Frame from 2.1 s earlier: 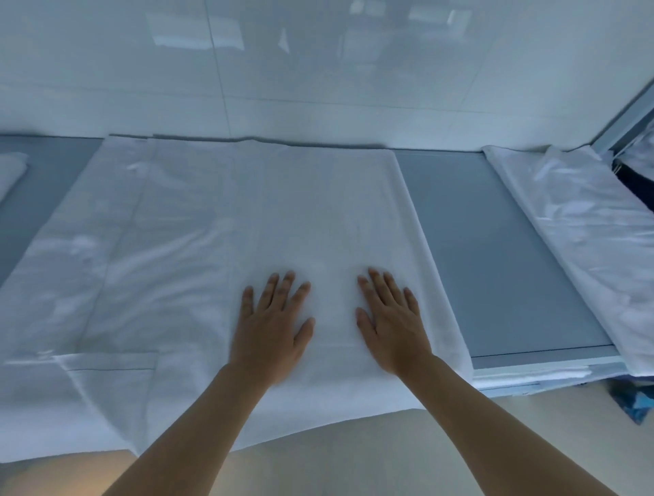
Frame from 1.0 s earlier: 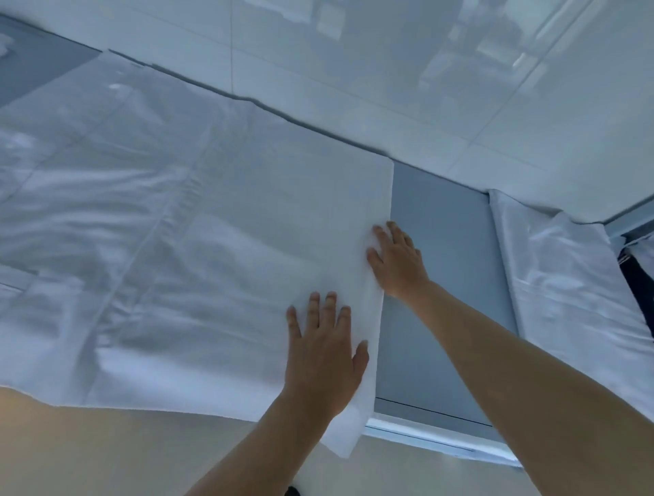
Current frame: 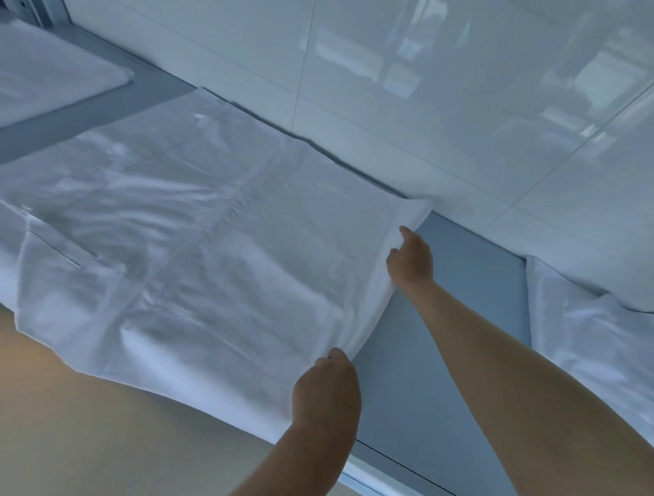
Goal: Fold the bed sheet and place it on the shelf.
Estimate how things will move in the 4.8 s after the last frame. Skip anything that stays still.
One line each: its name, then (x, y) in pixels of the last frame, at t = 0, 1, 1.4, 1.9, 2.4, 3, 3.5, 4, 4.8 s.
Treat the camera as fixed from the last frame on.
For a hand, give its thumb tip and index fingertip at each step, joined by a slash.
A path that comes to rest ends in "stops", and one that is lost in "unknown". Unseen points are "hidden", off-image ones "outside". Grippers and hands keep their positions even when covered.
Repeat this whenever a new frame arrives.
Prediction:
white bed sheet: (209, 261) (202, 250) (202, 248) (223, 258) (214, 266) (242, 300) (255, 300) (254, 299) (254, 307)
left hand: (327, 380)/(338, 370) (111, 260)/(123, 241) outside outside (22, 223)/(41, 202) (162, 262)/(178, 229) (175, 285)/(193, 259) (166, 305)/(190, 266) (111, 357)/(161, 293)
right hand: (398, 250)/(405, 228) (293, 137)/(307, 123) (203, 61)/(221, 50) (119, 119)/(144, 112) (158, 191)/(181, 174) (197, 267)/(218, 241) (260, 295)/(278, 266) (243, 317)/(264, 286) (205, 397)/(238, 315)

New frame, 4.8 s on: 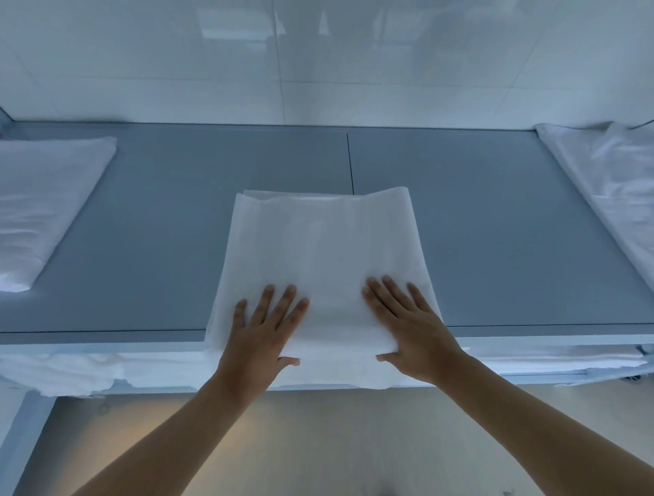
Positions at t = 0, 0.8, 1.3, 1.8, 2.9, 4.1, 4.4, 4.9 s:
white bed sheet: (325, 291) (341, 231) (321, 266) (328, 260) (268, 258) (259, 272) (254, 267) (223, 268)
left hand: (292, 372)/(298, 304) (260, 173)/(274, 139) (271, 340)/(298, 296) (311, 281)/(308, 250) (246, 226)/(249, 205) (233, 243)/(229, 216) (220, 267)/(196, 242) (183, 260)/(166, 233)
right hand: (380, 361)/(372, 286) (444, 168)/(409, 122) (409, 331)/(380, 286) (353, 256)/(347, 224) (306, 267)/(336, 242) (303, 205)/(318, 187) (309, 237)/(333, 217) (293, 248)/(315, 225)

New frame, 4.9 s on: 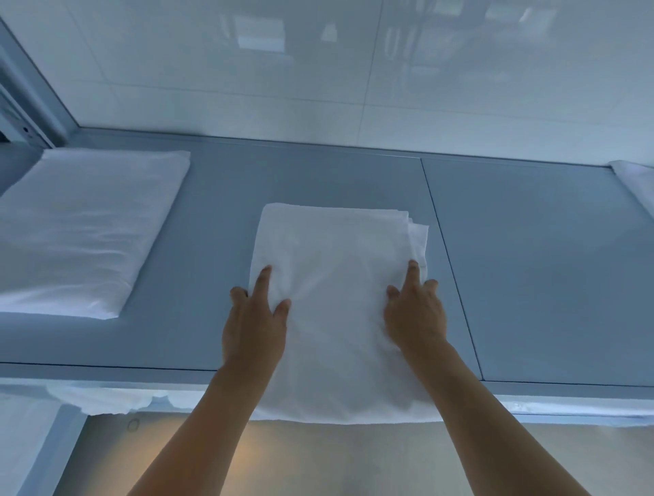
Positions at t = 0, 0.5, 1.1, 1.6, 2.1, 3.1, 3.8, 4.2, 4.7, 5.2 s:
white bed sheet: (339, 312) (205, 261) (24, 203) (35, 227) (258, 167) stops
white bed sheet: (639, 182) (639, 182) (639, 182) (639, 182) (639, 182) (639, 182) (639, 182) (639, 182) outside outside
left hand: (285, 296)/(266, 265) (143, 233)/(127, 196) outside outside (176, 256)/(178, 236) (520, 292)/(507, 265) outside outside outside outside
right hand: (394, 287)/(415, 262) (286, 239)/(299, 200) (95, 176)/(114, 140) (103, 224)/(135, 201) (268, 282)/(286, 255) (595, 318)/(607, 294) outside outside outside outside

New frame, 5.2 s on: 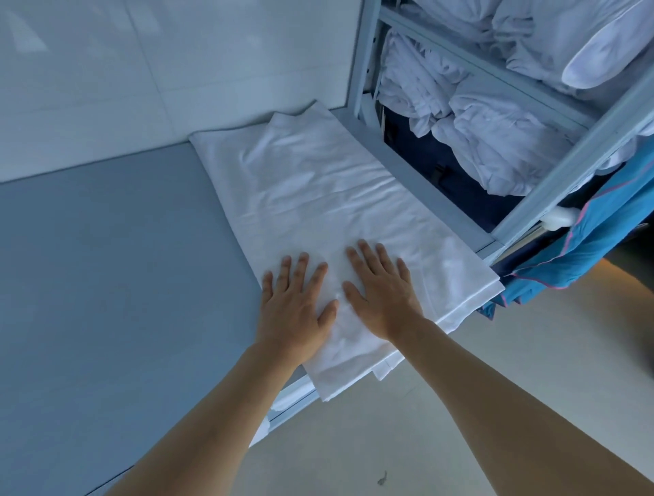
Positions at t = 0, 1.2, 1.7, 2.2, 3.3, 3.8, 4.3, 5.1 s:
white bed sheet: (337, 240) outside (32, 426) outside (27, 426) (57, 409) (9, 432) outside
left hand: (331, 300)/(321, 262) outside outside outside outside outside outside outside
right hand: (349, 282)/(353, 246) outside (45, 337)/(48, 286) (32, 414)/(38, 347) outside (51, 274)/(85, 237) (36, 346)/(38, 301) (39, 466)/(29, 410)

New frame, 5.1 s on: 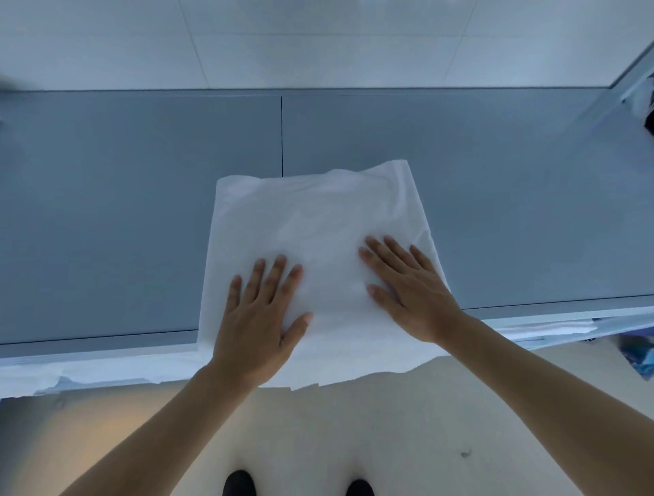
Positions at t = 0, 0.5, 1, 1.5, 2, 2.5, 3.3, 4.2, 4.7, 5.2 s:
white bed sheet: (322, 281) (322, 274) (321, 281) outside (319, 247) (313, 229) (195, 228) (156, 244) (127, 244) (65, 229)
left hand: (304, 310)/(295, 266) (287, 361)/(295, 277) (250, 351)/(271, 310) (173, 42)/outside (303, 299)/(299, 253) (312, 239)/(307, 202) (180, 246)/(168, 213) (144, 277)/(133, 246) (91, 281)/(95, 244) (22, 253)/(38, 217)
right hand: (373, 282)/(367, 246) (375, 353)/(369, 272) (404, 330)/(380, 292) (510, 18)/outside (374, 296)/(364, 254) (338, 207)/(347, 174) (222, 213)/(260, 191) (188, 263)/(215, 223) (151, 275)/(183, 236) (83, 260)/(121, 224)

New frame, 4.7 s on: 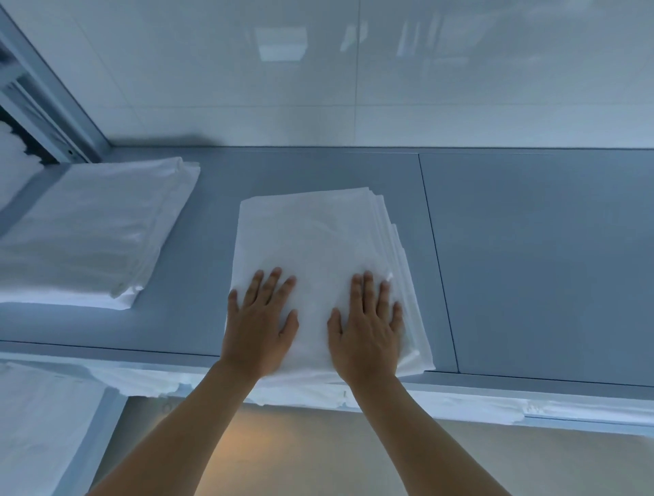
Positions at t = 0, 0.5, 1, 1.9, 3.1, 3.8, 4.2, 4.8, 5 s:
white bed sheet: (319, 281) (267, 264) (258, 259) (168, 219) (81, 242) (253, 283) (309, 301) stops
folded white bed sheet: hidden hidden hidden hidden (67, 329) (230, 397) (294, 427) (298, 427) (300, 423)
left hand: (291, 311)/(290, 279) (238, 281)/(245, 252) (218, 266)/(207, 239) (113, 212)/(96, 175) (30, 253)/(30, 228) (208, 301)/(193, 265) (258, 321)/(237, 280) (255, 299)/(220, 269) (270, 269)/(240, 273)
right hand: (338, 311)/(362, 278) (280, 291)/(308, 263) (292, 275)/(331, 261) (230, 219)/(248, 179) (121, 250)/(171, 228) (308, 308)/(357, 282) (363, 329)/(415, 301) (357, 300)/(426, 286) (352, 285)/(426, 284)

